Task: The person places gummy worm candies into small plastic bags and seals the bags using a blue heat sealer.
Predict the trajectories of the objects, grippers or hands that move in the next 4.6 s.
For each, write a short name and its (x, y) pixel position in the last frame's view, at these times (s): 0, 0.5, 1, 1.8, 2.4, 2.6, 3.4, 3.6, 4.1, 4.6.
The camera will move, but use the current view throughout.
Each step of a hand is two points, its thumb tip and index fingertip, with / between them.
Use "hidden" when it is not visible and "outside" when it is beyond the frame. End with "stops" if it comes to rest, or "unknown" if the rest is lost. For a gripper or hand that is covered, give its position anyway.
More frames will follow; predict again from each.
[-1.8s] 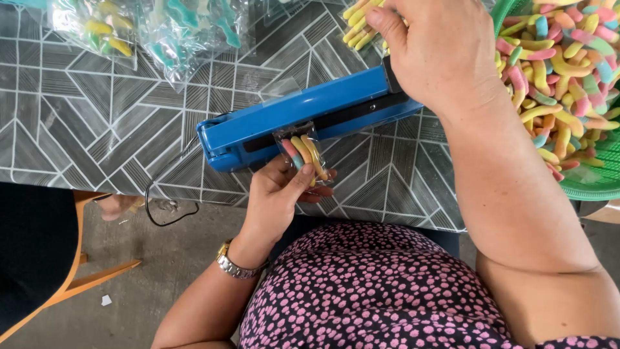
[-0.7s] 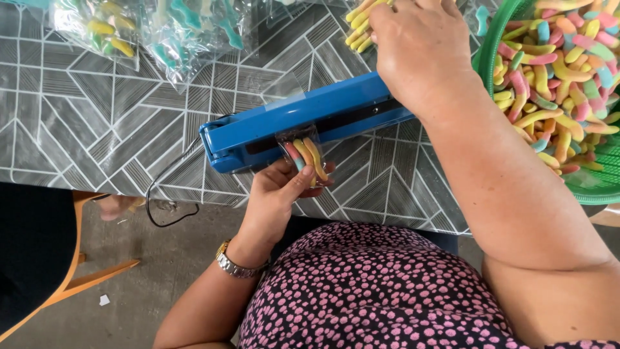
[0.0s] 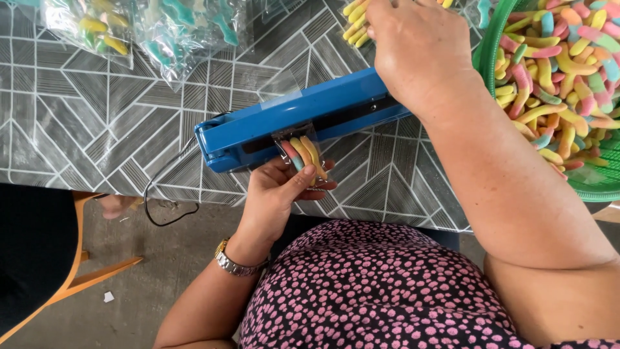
left hand: (314, 169)/(321, 155) (316, 168)/(322, 156) (317, 167)/(324, 159) (316, 168)/(323, 155) (310, 166)/(315, 161) (311, 165)/(317, 160) (291, 144)/(303, 184) (291, 147)/(301, 187) (289, 140)/(302, 180) (290, 147)/(303, 175)
right hand: (375, 27)/(378, 22) (383, 26)/(377, 4) (380, 23)/(381, 6) (514, 46)/(522, 34) (341, 132)/(337, 124) (339, 134)/(320, 123) (330, 136)/(308, 128) (327, 139)/(303, 128) (338, 134)/(317, 123) (316, 137)/(299, 138)

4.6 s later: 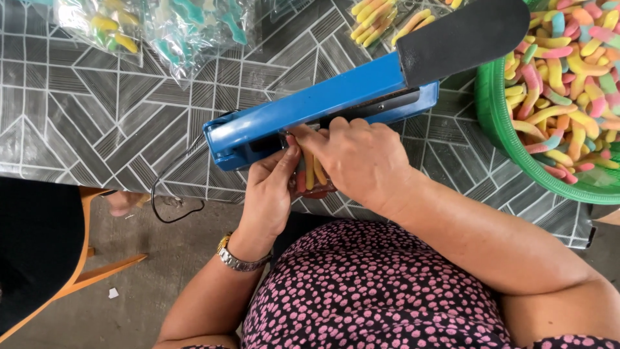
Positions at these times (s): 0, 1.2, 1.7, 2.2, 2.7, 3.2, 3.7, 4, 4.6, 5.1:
small clear bag of gummy worms: (310, 162) (310, 157) (326, 167) (360, 181) (385, 187) (396, 196) (411, 196) (404, 185) stops
left hand: (298, 143)/(310, 172) (298, 145)/(308, 184) (321, 169)/(326, 185) (360, 165)/(358, 156) (365, 165)/(367, 166) (383, 191)/(381, 188) (404, 187)/(393, 177) (386, 170)/(383, 175) (382, 165)/(384, 176) (379, 170)/(375, 179)
right hand: (324, 133)/(307, 135) (360, 131)/(353, 131) (354, 138)/(337, 142) (355, 165)/(355, 161) (386, 165)/(381, 169) (396, 182)/(392, 188) (409, 181)/(401, 185) (388, 199)/(388, 177) (405, 169)/(398, 170) (400, 176)/(403, 175)

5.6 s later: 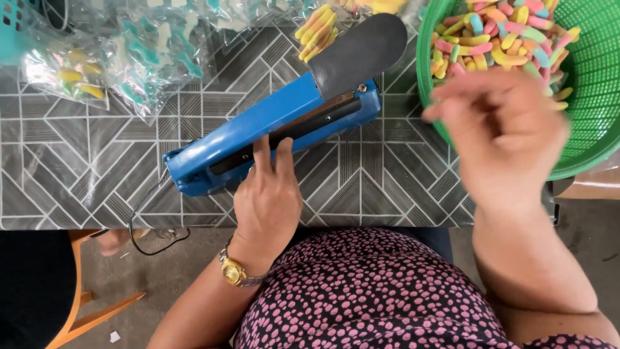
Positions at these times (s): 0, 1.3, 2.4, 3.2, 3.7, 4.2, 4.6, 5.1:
small clear plastic bag: hidden (353, 159) (372, 192) (346, 209) (350, 205) (368, 199) (393, 187) (392, 183)
left hand: (278, 163)/(287, 142) (340, 170)/(341, 164) (370, 189)/(380, 187) (335, 196)/(341, 207) (339, 193)/(345, 195) (368, 180)/(370, 182) (390, 176)/(394, 178) (390, 172)/(389, 182)
right hand: (453, 89)/(447, 90) (353, 173)/(351, 179) (358, 198)/(361, 207) (377, 85)/(370, 89) (381, 94)/(379, 81) (403, 156)/(399, 144) (397, 180)/(392, 160) (402, 189)/(388, 167)

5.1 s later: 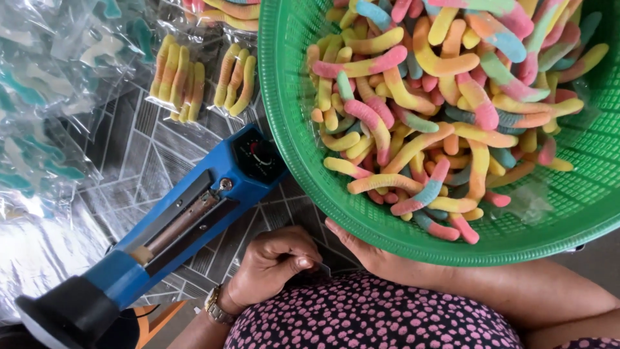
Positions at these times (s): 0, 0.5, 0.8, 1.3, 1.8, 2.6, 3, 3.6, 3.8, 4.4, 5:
small clear plastic bag: (318, 269) (303, 279) (297, 247) (295, 320) (293, 335) (279, 348) (291, 306) (274, 325) (273, 324) (284, 330) (283, 312)
orange and yellow gummy worm: (417, 145) (417, 145) (417, 145) (422, 137) (377, 292) (293, 330) (291, 301) (276, 315) (276, 312) hidden hidden
pink and blue gummy worm: (427, 193) (427, 193) (427, 193) (427, 193) hidden hidden hidden (418, 184) (410, 169) outside outside
left hand: (311, 259)/(318, 262) (292, 260)/(301, 255) (274, 250)/(287, 242) (281, 303)/(291, 310) (263, 341)/(294, 321) (269, 347)/(270, 325) (284, 307)/(277, 298) (264, 320)/(267, 308) (263, 320)/(267, 305) (295, 328)/(280, 323) (288, 298)/(290, 293)
right hand: (356, 236)/(329, 221) (330, 281)/(318, 266) (422, 247)/(418, 242) (407, 178)/(416, 154) outside/(405, 328) outside (340, 303)/(338, 298) (420, 189)/(429, 180) (415, 184)/(429, 165) (289, 342)/(291, 346) (290, 320)/(283, 321)

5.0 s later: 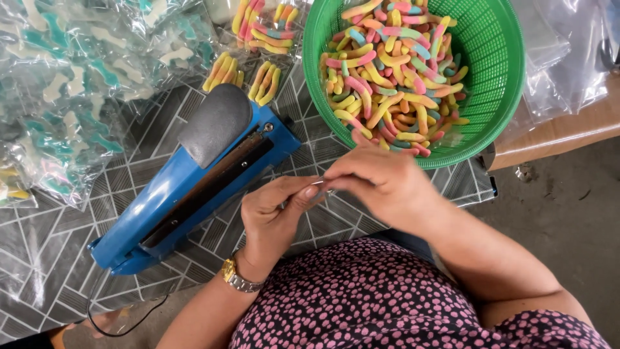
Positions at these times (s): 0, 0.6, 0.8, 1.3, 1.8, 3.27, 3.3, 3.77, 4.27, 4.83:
small clear plastic bag: (320, 188) (315, 189) (320, 196) (327, 199) (320, 202) (300, 205) (301, 204) (297, 211) (265, 219) (239, 229)
orange and yellow gummy worm: hidden (305, 205) (310, 208) (316, 212) (315, 216) (315, 212) (315, 211) (310, 213) (281, 222) (249, 232)
pink and blue gummy worm: (323, 184) (313, 186) (319, 191) (325, 199) (323, 197) (307, 209) (308, 209) (301, 213) (271, 224) (238, 236)
yellow gummy worm: hidden (389, 135) (347, 166) (347, 174) (331, 175) (296, 207) (297, 206) (291, 212) (262, 224) (230, 238)
left hand: (319, 188)/(322, 182) (306, 187)/(311, 171) (312, 194)/(317, 178) (320, 201)/(323, 183) (316, 186)/(319, 177) (318, 227)/(305, 203) (317, 225)/(304, 202) (322, 219)/(312, 207) (273, 213)/(275, 205) (255, 241)/(253, 236)
right hand: (328, 182)/(325, 178) (404, 124)/(409, 113) (355, 156)/(353, 140) (353, 158)/(349, 145) (334, 165)/(337, 156) (298, 205)/(299, 195) (299, 205)/(300, 195) (294, 206)/(297, 206) (266, 201)/(263, 199) (235, 202)/(234, 189)

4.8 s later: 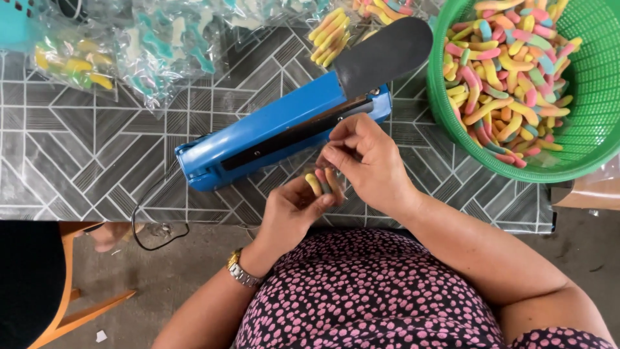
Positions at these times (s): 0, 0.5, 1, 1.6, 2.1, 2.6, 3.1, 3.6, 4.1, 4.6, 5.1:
small clear plastic bag: (325, 177) (305, 157) (307, 158) (307, 157) (307, 156) (308, 155) (309, 159) (304, 152) (307, 156) stops
orange and yellow gummy worm: (333, 182) (317, 160) (319, 160) (319, 160) (319, 159) (319, 158) (319, 160) (314, 152) (315, 155) (315, 159) (317, 162)
pink and blue gummy worm: (324, 182) (305, 156) stops
yellow gummy worm: (313, 183) (296, 160) (298, 158) (299, 158) (300, 162) (298, 159) (301, 164) (297, 158) (299, 161) stops
left hand: (341, 192)/(334, 189) (315, 164)/(316, 182) (315, 163)/(318, 177) (315, 162)/(317, 182) (326, 178)/(331, 174) (320, 173)/(331, 175) (328, 185)/(332, 187) (321, 174)/(330, 165) (326, 175)/(333, 177) (324, 175)/(328, 171) (318, 170)/(327, 175)
right hand: (329, 150)/(333, 137) (351, 116)/(357, 106) unknown

